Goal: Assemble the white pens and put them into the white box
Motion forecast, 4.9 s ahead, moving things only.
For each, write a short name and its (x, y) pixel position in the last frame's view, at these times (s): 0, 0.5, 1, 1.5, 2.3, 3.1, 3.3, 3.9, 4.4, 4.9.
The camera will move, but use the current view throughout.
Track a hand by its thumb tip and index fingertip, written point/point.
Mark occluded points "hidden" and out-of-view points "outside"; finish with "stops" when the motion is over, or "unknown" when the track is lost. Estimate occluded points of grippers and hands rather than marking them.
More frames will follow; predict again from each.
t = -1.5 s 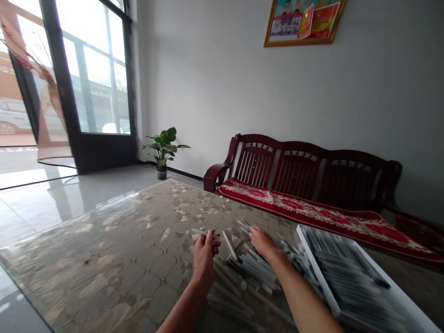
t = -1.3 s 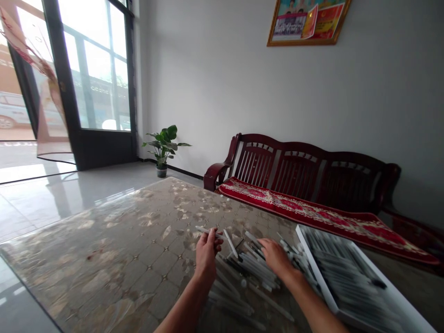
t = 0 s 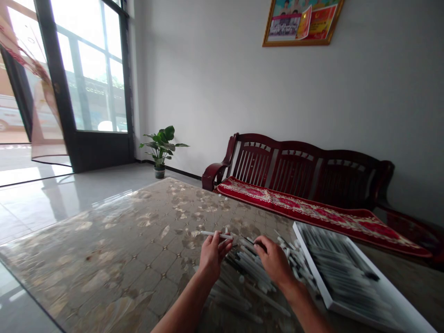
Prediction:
white pen barrel: (216, 235) (221, 235) (236, 245) (233, 242) (234, 245) (236, 248) (243, 250) (248, 249) (246, 258) (237, 246)
left hand: (220, 232)/(221, 234) (224, 233)/(225, 235) (240, 244)/(240, 246) (239, 242)/(237, 244) (239, 244)/(238, 244) (246, 249)/(241, 248) (249, 252)/(244, 250) (255, 254)/(253, 250) (248, 248)/(249, 256) (242, 243)/(239, 243)
right hand: (256, 245)/(252, 246) (254, 250)/(249, 252) (265, 237)/(258, 228) (287, 257)/(282, 257) (258, 249)/(258, 250) (259, 250)/(257, 259) (262, 247)/(258, 265) (270, 246)/(269, 272) (261, 267)/(262, 278) (269, 285)/(262, 287)

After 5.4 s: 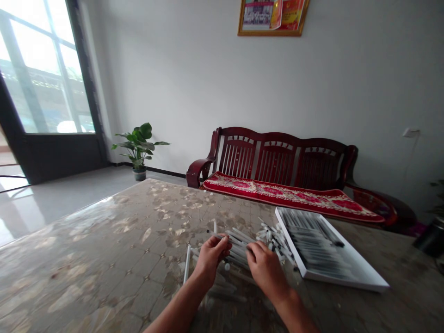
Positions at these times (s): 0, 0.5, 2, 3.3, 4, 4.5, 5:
white pen barrel: (187, 264) (187, 264) (184, 253) (172, 231) (187, 231) (204, 234) (211, 233)
left hand: (229, 238)/(227, 238) (233, 244)/(230, 243) (184, 234)/(185, 230) (189, 225)/(191, 229) (199, 226)/(199, 230) (211, 230)/(210, 233) (215, 232)/(215, 232)
right hand: (250, 250)/(245, 253) (249, 252)/(243, 255) (256, 260)/(254, 260) (217, 236)/(214, 240) (228, 227)/(228, 228) (235, 226)/(236, 228) (243, 234)/(241, 229)

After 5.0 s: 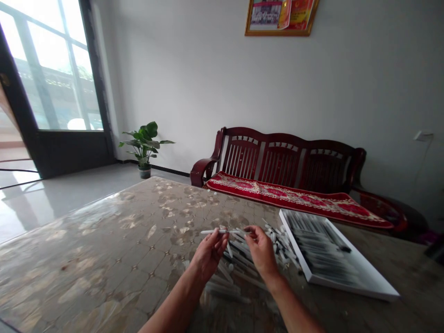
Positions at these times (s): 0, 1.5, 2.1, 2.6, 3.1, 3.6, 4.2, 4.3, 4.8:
white pen barrel: (216, 232) (218, 237) (221, 238) (223, 239) (228, 240) (226, 230) (241, 243) (245, 245) (253, 238)
left hand: (219, 231)/(220, 232) (227, 235)/(226, 235) (233, 237)/(228, 239) (233, 239)/(229, 240) (238, 242)/(232, 242) (235, 237)/(236, 241) (235, 248)/(242, 243) (237, 249)/(243, 245) (246, 241)/(249, 238)
right hand: (247, 234)/(245, 229) (243, 238)/(243, 238) (243, 243)/(241, 243) (243, 238)/(240, 251) (240, 241)/(240, 255) (281, 248)/(269, 245) (278, 249)/(272, 250) (280, 251)/(273, 254) (274, 243)/(267, 235)

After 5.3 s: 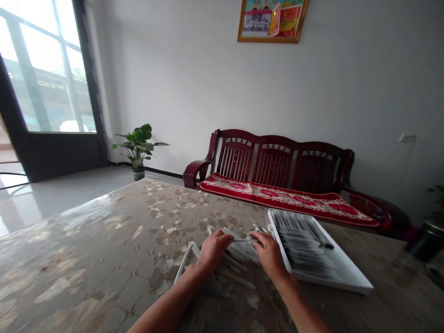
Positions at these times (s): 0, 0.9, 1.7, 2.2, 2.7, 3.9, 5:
white pen barrel: (239, 240) (240, 243) (268, 233) hidden hidden hidden hidden
white pen barrel: hidden hidden hidden hidden hidden (211, 230) (202, 231)
pile of white pen barrels: (231, 261) (231, 261) (231, 261) (224, 260) (234, 254) (214, 235) (214, 235)
left hand: (230, 242)/(234, 241) (230, 243)/(234, 243) (229, 242)/(233, 227) (197, 290)/(202, 237) (231, 279)/(228, 235) (215, 226)/(218, 230) (205, 228)/(204, 229)
right hand: (255, 242)/(248, 235) (252, 245)/(245, 240) (275, 234)/(268, 233) (296, 232)/(290, 228) (240, 249)/(238, 236) (231, 234)/(225, 226) (241, 238)/(236, 238)

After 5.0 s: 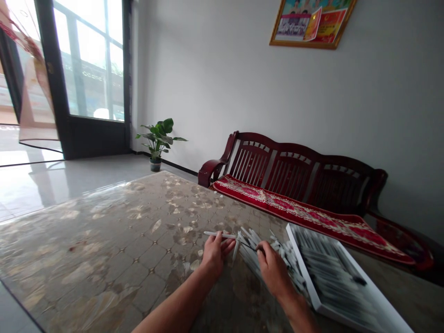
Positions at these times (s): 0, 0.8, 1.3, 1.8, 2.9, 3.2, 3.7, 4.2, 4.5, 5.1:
white pen barrel: (219, 235) (232, 239) (228, 238) (231, 240) (232, 240) (236, 243) (235, 243) (232, 236) (233, 236) (244, 245)
left hand: (222, 233)/(222, 234) (236, 237)/(235, 240) (232, 237)/(231, 238) (234, 238)/(234, 240) (239, 237)/(234, 241) (244, 243)/(238, 245) (244, 241)/(238, 243) (240, 236)/(236, 239) (238, 234)/(238, 238) (245, 249)/(250, 246)
right hand: (261, 251)/(255, 250) (259, 241)/(257, 229) (293, 268)/(285, 270) (260, 243)/(258, 244) (254, 247)/(252, 247) (257, 249)/(254, 261) (257, 248)/(254, 259) (274, 245)/(271, 254) (284, 259)/(285, 261) (279, 250)/(273, 245)

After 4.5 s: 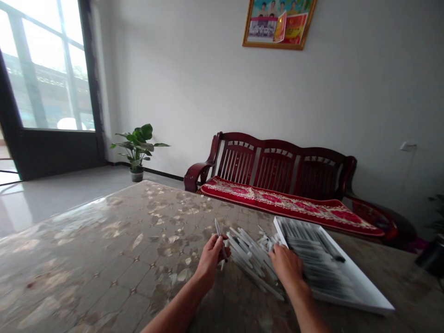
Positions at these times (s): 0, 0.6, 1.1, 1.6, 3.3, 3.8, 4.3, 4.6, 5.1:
white pen barrel: (221, 239) (233, 245) (239, 245) (241, 245) hidden hidden hidden hidden hidden
white pen cap: hidden (264, 238) (254, 241) (254, 241) hidden hidden hidden hidden hidden
left hand: (225, 236)/(226, 240) (233, 249)/(238, 245) (232, 249)/(237, 246) (233, 249)/(238, 248) (215, 240)/(218, 230) (220, 247)/(224, 245) (228, 259)/(234, 260) (234, 261)/(246, 248) (220, 238)/(225, 239)
right hand: (273, 252)/(274, 254) (267, 244)/(261, 240) (257, 244)/(249, 239) (251, 240)/(255, 238) (316, 234)/(308, 232) (301, 236)/(293, 232) (277, 267)/(274, 266) (250, 264)/(253, 268) (241, 240)/(239, 241)

